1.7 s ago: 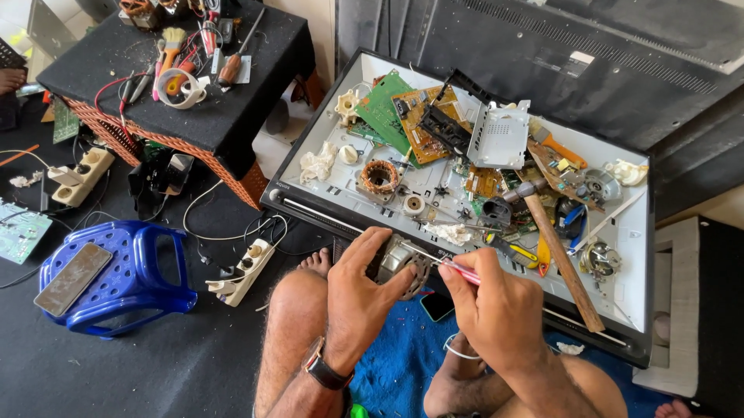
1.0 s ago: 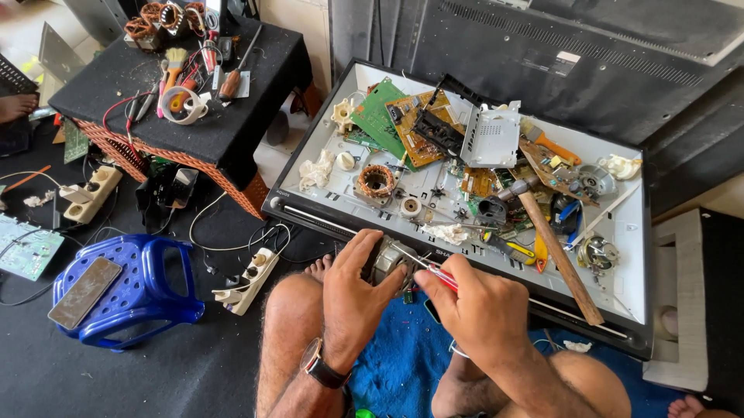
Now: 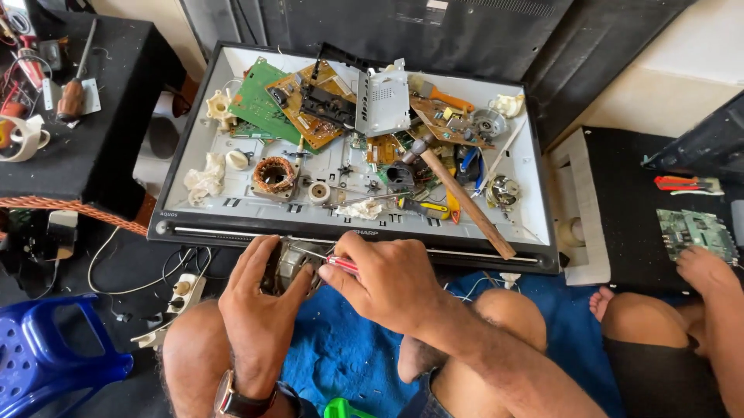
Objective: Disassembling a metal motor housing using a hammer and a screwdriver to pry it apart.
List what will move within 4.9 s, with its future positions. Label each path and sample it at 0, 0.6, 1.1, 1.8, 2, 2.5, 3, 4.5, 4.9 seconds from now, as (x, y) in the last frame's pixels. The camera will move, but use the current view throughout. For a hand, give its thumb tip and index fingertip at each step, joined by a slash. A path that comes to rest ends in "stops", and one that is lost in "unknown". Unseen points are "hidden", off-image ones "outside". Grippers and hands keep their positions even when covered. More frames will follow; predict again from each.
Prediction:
round silver metal motor: (293, 266) (288, 270) (295, 264) (304, 279) (314, 257) (312, 259) (302, 280) (299, 296) (290, 295)
red-handled screwdriver: (335, 261) (341, 262) (357, 214) (351, 250) hidden hidden hidden (312, 248) (305, 239)
left hand: (306, 274)/(273, 240) (300, 276)/(267, 245) (320, 284)/(266, 241) (278, 325)/(246, 241) (295, 325)/(265, 224) (323, 323)/(285, 237) (291, 340)/(253, 239) (253, 271)/(294, 244) (248, 277)/(295, 251)
right hand: (327, 266)/(350, 265) (325, 260)/(346, 281) (361, 231)/(346, 201) (340, 319)/(311, 237) (346, 292)/(325, 221) (350, 279)/(325, 229) (345, 271)/(321, 260) (283, 349)/(275, 265) (276, 334)/(275, 258)

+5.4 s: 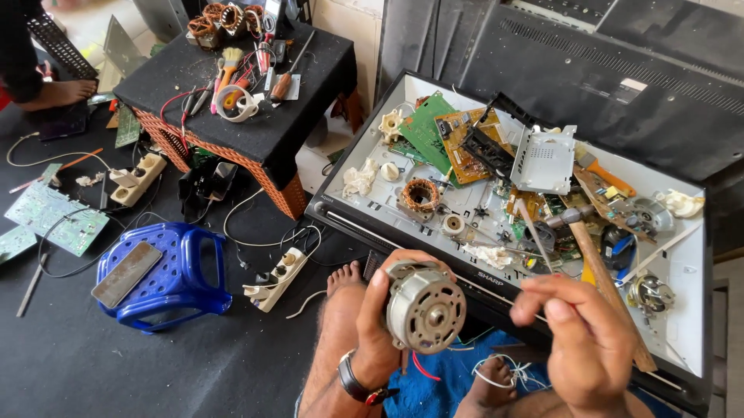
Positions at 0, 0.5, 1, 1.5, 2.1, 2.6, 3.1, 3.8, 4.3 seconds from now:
round silver metal motor: (423, 308) (434, 323) (437, 322) (439, 326) (440, 331) (440, 321) (441, 319) (435, 314) (420, 313)
red-handled screwdriver: (548, 265) (562, 343) (560, 345) (555, 348) (505, 340) (534, 316) (470, 287) (456, 271) (542, 320)
left hand: (384, 274)/(431, 260) (405, 304)/(439, 272) (408, 307)/(439, 272) (420, 323)/(440, 275) (419, 309)/(447, 285) (409, 291)/(443, 274) (412, 290)/(448, 274) (403, 289)/(438, 268) (370, 278)/(425, 263)
right hand: (551, 309)/(527, 283) (545, 340)/(525, 326) (541, 343)/(519, 326) (530, 337)/(510, 333) (510, 361)/(514, 346) (499, 372)/(518, 321) (430, 360)/(453, 292) (419, 362)/(444, 285) (535, 346)/(516, 290)

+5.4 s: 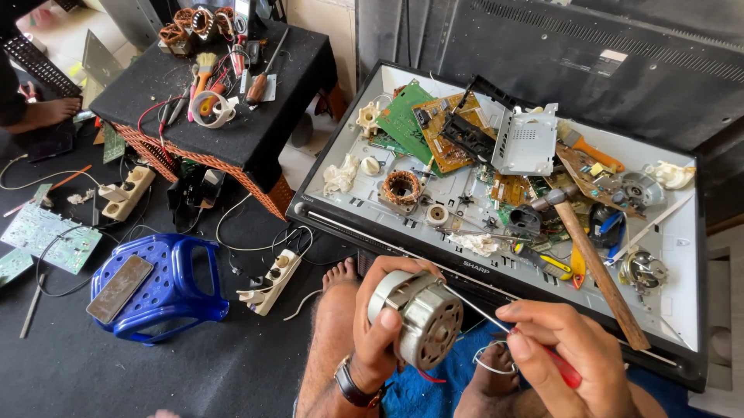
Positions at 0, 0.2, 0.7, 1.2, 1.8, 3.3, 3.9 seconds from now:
red-handled screwdriver: (538, 348) (535, 346) (536, 350) (533, 331) (522, 335) (451, 283) (452, 283)
left hand: (397, 314)/(421, 270) (402, 319)/(424, 273) (411, 321)/(432, 275) (399, 309)/(432, 275) (387, 284)/(425, 267) (392, 298)/(429, 273) (392, 304)/(421, 270)
right hand: (521, 347)/(508, 315) (518, 353)/(514, 326) (510, 351)/(515, 330) (511, 345)/(538, 302) (480, 366)/(503, 318) (415, 357)/(436, 286) (414, 356)/(436, 286)

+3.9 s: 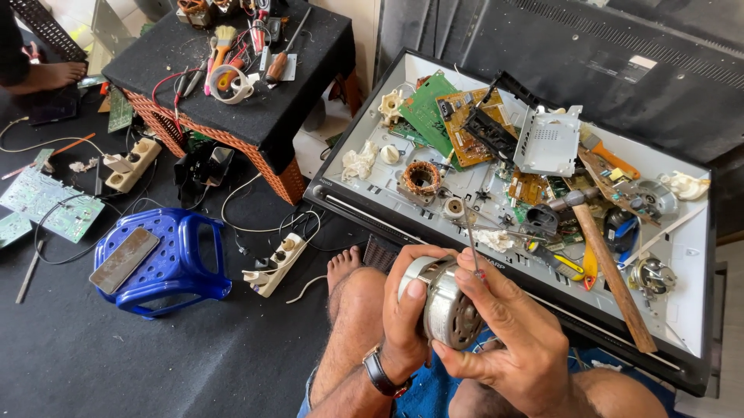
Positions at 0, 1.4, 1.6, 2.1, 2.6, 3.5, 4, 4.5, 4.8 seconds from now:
round silver metal motor: (446, 304) (438, 263) (441, 265) (438, 270) (438, 279) (444, 268) (442, 272) (440, 274) (433, 267)
red-handled screwdriver: (479, 272) (479, 258) (466, 234) (465, 267) (461, 251) (479, 265) (475, 271) (473, 277) (464, 302)
left hand: (418, 288)/(445, 257) (399, 232)/(449, 236) (404, 235)/(448, 237) (405, 235)/(450, 245) (402, 242)/(435, 253) (408, 236)/(454, 248) (407, 236)/(458, 250) (409, 237)/(450, 253) (400, 236)/(447, 240)
right hand: (434, 342)/(464, 273) (448, 322)/(466, 229) (451, 309)/(458, 235) (442, 313)/(449, 248) (431, 321)/(447, 250) (454, 301)/(455, 234) (450, 309)/(449, 242) (458, 316)/(453, 245) (446, 332)/(467, 281)

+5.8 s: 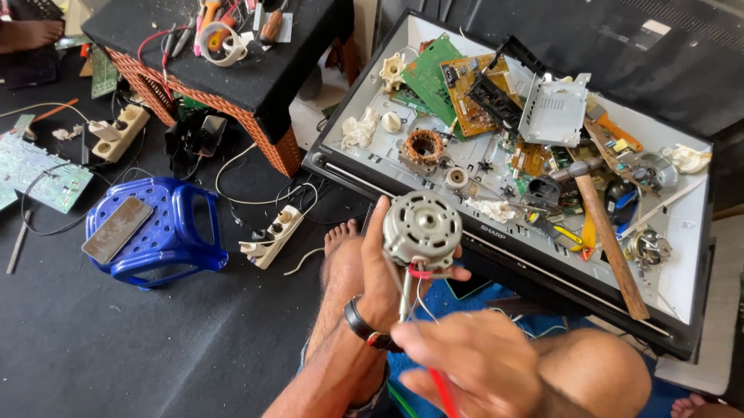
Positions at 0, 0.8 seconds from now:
round silver metal motor: (422, 231) (448, 278)
red-handled screwdriver: (434, 369) (503, 272)
left hand: (380, 201)/(443, 205) (406, 225)/(469, 236)
right hand: (407, 369)/(418, 341) (448, 327)/(497, 243)

